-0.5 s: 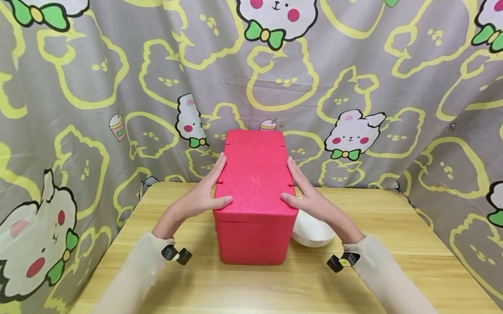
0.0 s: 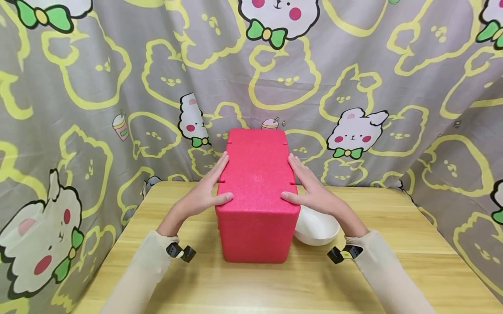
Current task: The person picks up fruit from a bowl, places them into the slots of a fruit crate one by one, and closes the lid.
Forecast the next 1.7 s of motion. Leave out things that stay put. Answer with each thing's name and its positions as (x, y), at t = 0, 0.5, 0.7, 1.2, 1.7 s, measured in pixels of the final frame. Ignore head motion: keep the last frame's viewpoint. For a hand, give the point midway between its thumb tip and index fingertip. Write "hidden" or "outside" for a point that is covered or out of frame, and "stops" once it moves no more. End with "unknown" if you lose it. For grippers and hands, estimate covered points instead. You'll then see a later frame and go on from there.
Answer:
left hand: (230, 174) (226, 171) (226, 174) (228, 171) (233, 157)
right hand: (286, 176) (285, 173) (286, 174) (286, 168) (280, 158)

